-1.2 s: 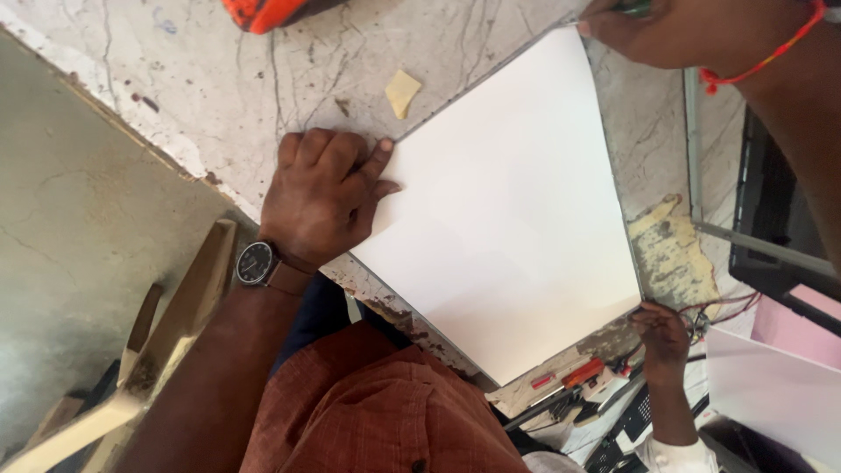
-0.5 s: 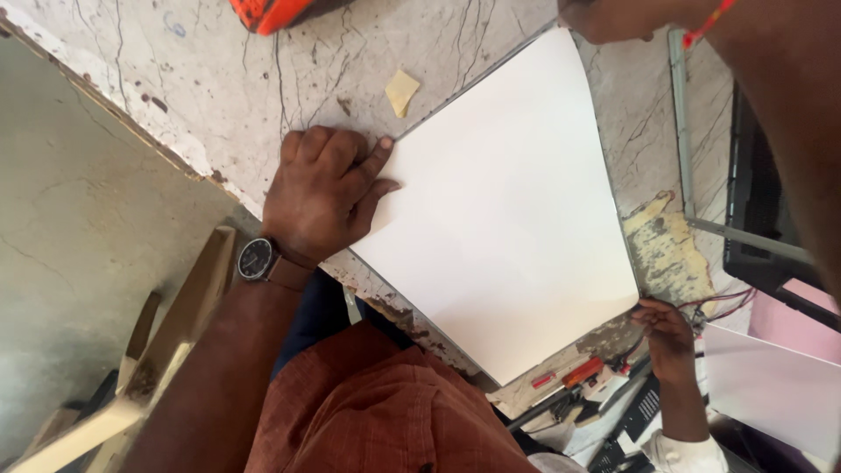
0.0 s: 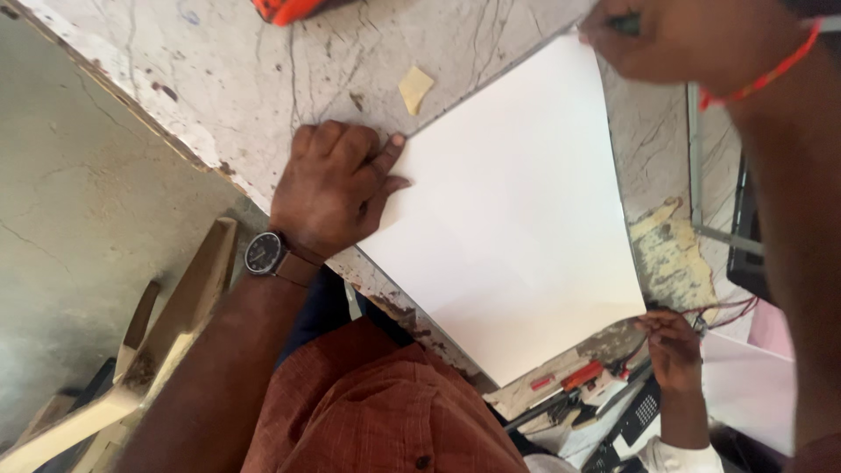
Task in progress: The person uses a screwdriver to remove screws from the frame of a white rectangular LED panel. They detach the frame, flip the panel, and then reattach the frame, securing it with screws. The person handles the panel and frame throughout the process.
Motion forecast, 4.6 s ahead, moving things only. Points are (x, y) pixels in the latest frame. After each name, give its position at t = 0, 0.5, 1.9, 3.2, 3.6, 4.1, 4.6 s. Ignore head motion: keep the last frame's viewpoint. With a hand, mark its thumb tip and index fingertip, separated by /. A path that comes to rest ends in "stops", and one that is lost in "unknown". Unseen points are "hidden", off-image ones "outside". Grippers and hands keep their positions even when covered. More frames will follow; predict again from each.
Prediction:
small green-handled screwdriver: (618, 25) (621, 68) outside outside (598, 51) (596, 50) (576, 8)
left hand: (406, 180)/(401, 143) (404, 186)/(406, 148) (396, 174)/(392, 136) (388, 187)/(382, 147) (389, 186)/(375, 157) (396, 186)/(380, 157) (396, 176)/(379, 150)
right hand: (621, 183)/(620, 168) (610, 111)/(617, 104) (657, 274)/(642, 259) (530, 30)/(541, 9) (567, 58)/(574, 51) (567, 59)/(576, 50) (554, 39)/(558, 22)

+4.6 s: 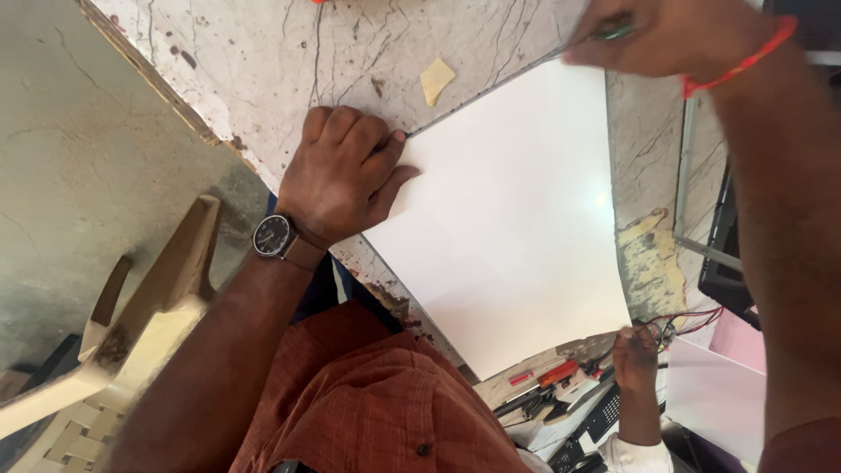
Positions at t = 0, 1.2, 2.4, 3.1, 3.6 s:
small green-handled screwdriver: (602, 33) (581, 92) (581, 82) (561, 91) (574, 85)
right hand: (577, 59)/(582, 43) (559, 87)/(562, 85) (569, 77)/(574, 77) (535, 105)/(542, 94) (542, 91)/(548, 81)

